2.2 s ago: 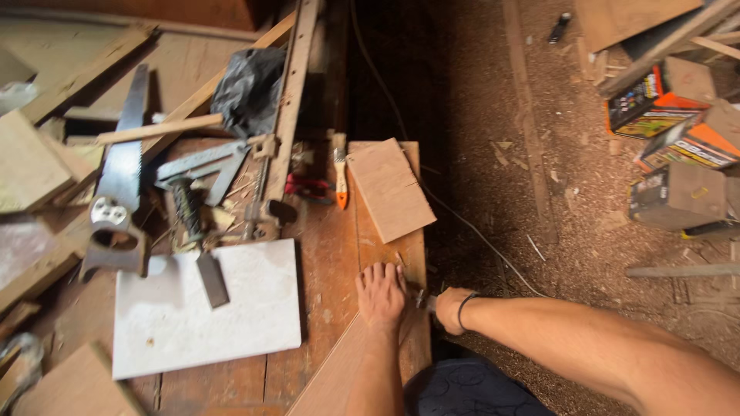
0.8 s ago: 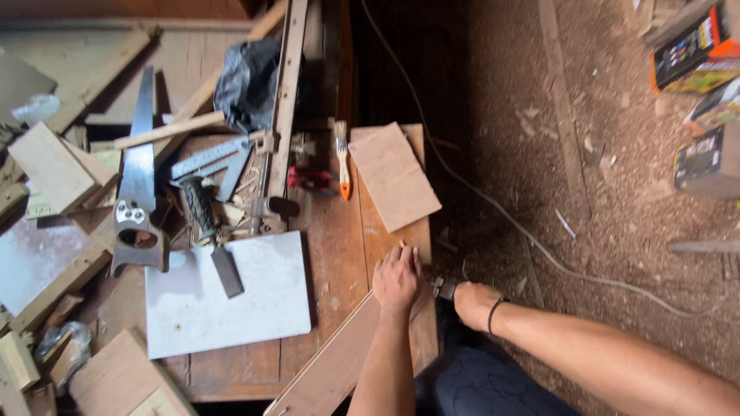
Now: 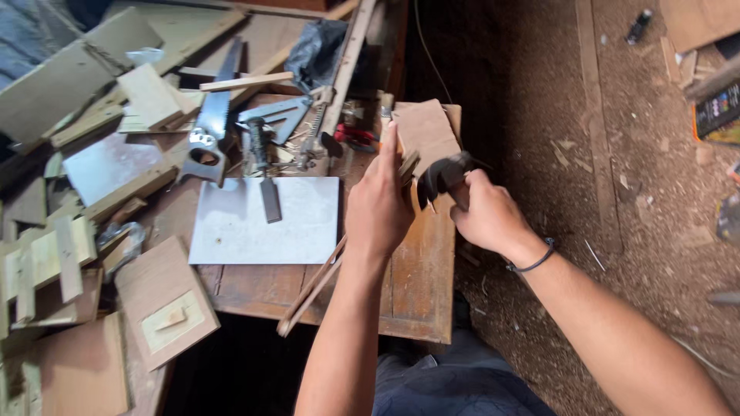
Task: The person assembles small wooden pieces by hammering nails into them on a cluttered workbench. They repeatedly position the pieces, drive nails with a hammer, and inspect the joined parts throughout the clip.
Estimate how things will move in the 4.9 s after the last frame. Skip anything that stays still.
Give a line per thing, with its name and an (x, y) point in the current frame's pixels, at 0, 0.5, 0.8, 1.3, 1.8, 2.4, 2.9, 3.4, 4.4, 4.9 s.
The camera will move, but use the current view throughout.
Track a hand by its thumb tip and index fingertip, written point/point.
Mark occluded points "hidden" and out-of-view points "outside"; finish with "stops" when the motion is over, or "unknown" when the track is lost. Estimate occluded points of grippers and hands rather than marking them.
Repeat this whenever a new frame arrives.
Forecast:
claw hammer with long wooden handle: (462, 199) (461, 210) (461, 210) (439, 221) (398, 227) (406, 232) (416, 236) (405, 227) (435, 200) (448, 251)
long nailed plywood assembly: (353, 240) (361, 172) (369, 173) (342, 131) (351, 156) (346, 194) (344, 219) (318, 248) (318, 256) (312, 232)
left hand: (400, 183)/(389, 123) (392, 145)/(345, 93) (399, 150)/(377, 95) (348, 117)/(325, 71) (345, 81)/(329, 43) (351, 118)/(354, 112) (376, 169)/(370, 164) (391, 223)/(370, 181) (376, 241)/(369, 197) (375, 225)/(376, 183)
right hand: (456, 206)/(466, 180) (427, 152)/(431, 141) (434, 152)/(434, 133) (401, 178)/(408, 176) (375, 164)/(378, 173) (401, 173)/(407, 178) (407, 195)/(414, 177) (395, 199)/(394, 199) (428, 213)/(436, 199) (443, 202)/(441, 212)

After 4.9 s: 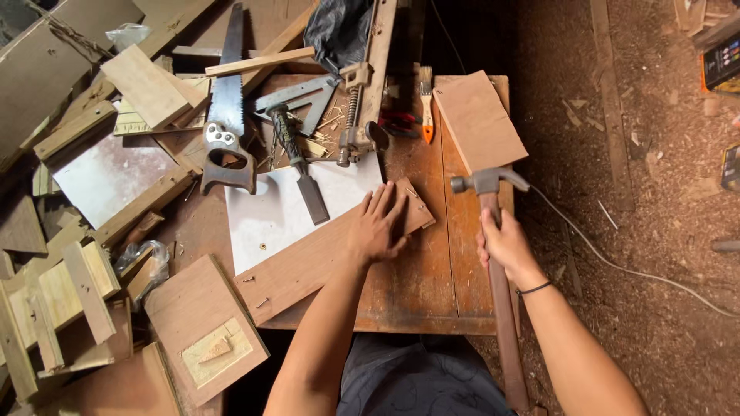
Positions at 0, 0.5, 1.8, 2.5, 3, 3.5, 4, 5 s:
claw hammer with long wooden handle: (497, 266) (474, 266) (484, 262) (512, 277) (524, 285) (491, 257) (437, 243) (444, 231)
long nailed plywood assembly: (335, 252) (333, 249) (327, 253) (324, 244) (364, 213) (374, 208) (387, 200) (393, 204)
left hand: (404, 236)/(400, 189) (411, 223)/(389, 181) (409, 220)/(385, 180) (402, 218)/(384, 165) (414, 174)/(419, 171) (412, 179)/(405, 139) (428, 152)/(413, 107) (409, 140)/(420, 73)
right hand: (483, 208)/(479, 217) (460, 219)/(455, 234) (476, 204)/(470, 220) (504, 227)/(500, 237) (513, 231)/(510, 240) (470, 232)/(476, 219) (418, 201)/(425, 178) (415, 173)/(430, 77)

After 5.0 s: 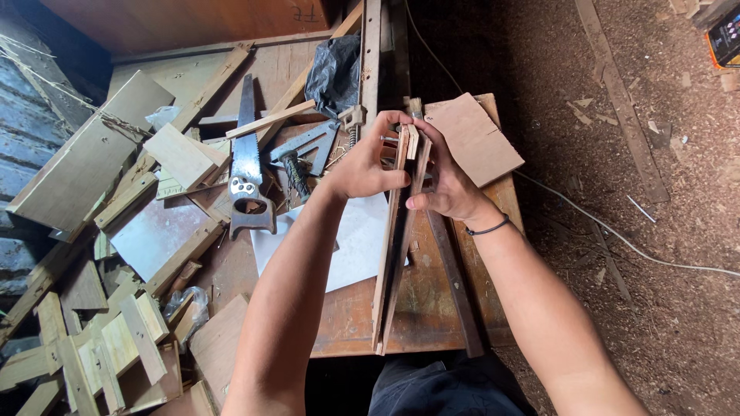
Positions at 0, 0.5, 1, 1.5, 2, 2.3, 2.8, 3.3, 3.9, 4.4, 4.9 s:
claw hammer with long wooden handle: (449, 257) (449, 257) (449, 257) (449, 257) (466, 236) (489, 246) (468, 201) (469, 225) (522, 280) (532, 303) (524, 286)
long nailed plywood assembly: (397, 237) (397, 237) (400, 240) (406, 228) (391, 222) (392, 228) (422, 250) (429, 257) (401, 299) stops
left hand: (405, 178)/(409, 117) (409, 176)/(411, 117) (412, 183)/(413, 122) (438, 172)/(382, 116) (420, 156)/(336, 111) (420, 157)/(344, 113) (420, 182)/(403, 149) (435, 205)/(442, 179) (472, 309)/(461, 245) (477, 309)/(455, 248) (478, 305)/(452, 244)
right hand: (412, 208)/(419, 120) (411, 202)/(420, 116) (414, 209)/(419, 121) (444, 231)/(458, 219) (462, 235)/(468, 230) (500, 225)/(497, 236) (505, 209)/(528, 199) (506, 223)/(519, 205) (529, 254)/(527, 246) (513, 253)/(515, 270) (505, 255)/(519, 273)

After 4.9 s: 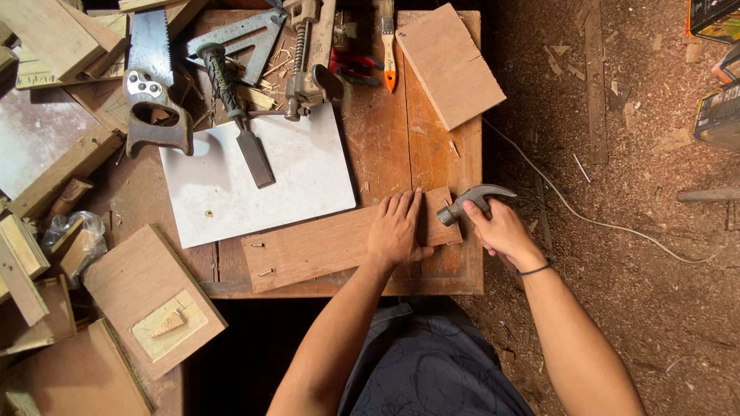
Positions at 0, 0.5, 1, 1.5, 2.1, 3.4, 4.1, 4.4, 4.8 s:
claw hammer with long wooden handle: (504, 252) (519, 265) (526, 274) (522, 288) (507, 298) (488, 291) (501, 209) (538, 174) (506, 125)
long nailed plywood assembly: (351, 240) (349, 241) (350, 243) (350, 234) (364, 226) (348, 233) (351, 236) (357, 236) (361, 230)
left hand: (433, 253)/(415, 188) (431, 256)/(415, 190) (437, 248)/(413, 191) (446, 208)/(428, 203) (435, 212)/(443, 213) (433, 237)/(422, 170) (434, 238)/(428, 180) (410, 178)/(427, 163) (464, 221)/(463, 189)
right hand: (469, 205)/(479, 224) (504, 196)/(493, 209) (503, 203)/(506, 223) (482, 225)/(486, 239) (474, 235)/(491, 237) (468, 216)/(483, 218) (480, 222)/(489, 212) (467, 210)/(464, 184) (461, 199)/(457, 206)

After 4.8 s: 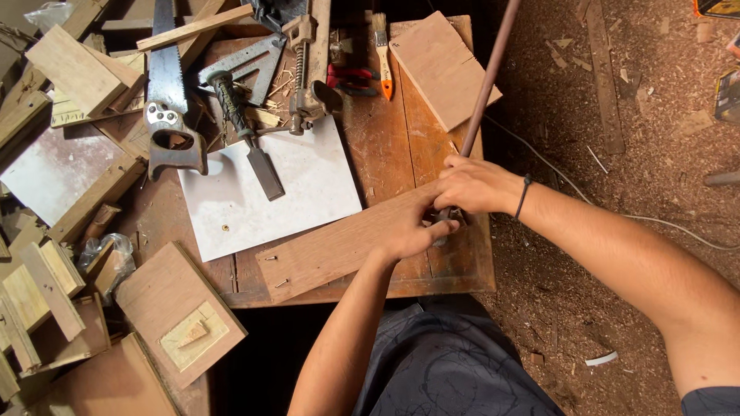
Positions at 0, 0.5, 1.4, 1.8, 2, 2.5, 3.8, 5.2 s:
claw hammer with long wooden handle: (471, 136) (479, 128) (474, 126) (503, 122) (518, 127) (550, 134) (494, 85) (483, 84)
long nailed plywood assembly: (356, 243) (368, 248) (364, 247) (366, 251) (376, 256) (377, 258) (376, 252) (370, 248)
left hand: (453, 226)/(451, 195) (451, 214)/(449, 194) (440, 228)/(427, 206) (454, 235)/(429, 196) (456, 241)/(435, 189) (462, 238)/(441, 190) (451, 237)/(433, 182) (455, 234)/(430, 177)
right hand: (450, 205)/(448, 211) (453, 200)/(451, 209) (463, 194)/(467, 198) (482, 192)/(487, 185) (493, 193)/(501, 184) (490, 198)/(507, 203) (490, 151)/(490, 146) (475, 154)/(478, 131)

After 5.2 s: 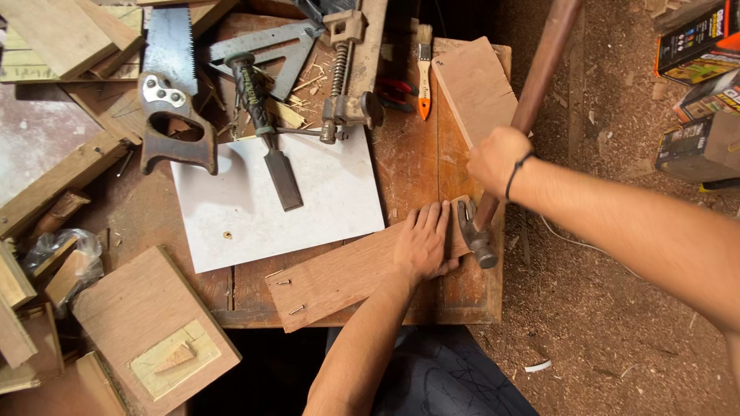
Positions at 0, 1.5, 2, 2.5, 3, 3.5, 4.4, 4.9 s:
claw hammer with long wooden handle: (523, 127) (532, 300) (495, 311) (498, 344) (512, 359) (508, 370) (493, 378) (512, 375)
long nailed plywood assembly: (370, 263) (347, 258) (349, 255) (352, 256) (367, 255) (361, 259) (354, 256) (351, 250)
left hand: (459, 262)/(443, 201) (433, 220)/(437, 202) (441, 221)/(446, 208) (437, 226)/(441, 214) (449, 234)/(449, 224) (439, 234)/(442, 228) (445, 240)/(453, 227) (433, 237)/(453, 219)
right hand: (500, 191)/(506, 170) (491, 276)/(499, 265) (446, 252)/(453, 262) (444, 261)/(454, 270) (457, 274)/(466, 286) (455, 279)/(460, 295) (452, 279)/(458, 297) (474, 315)/(467, 279)

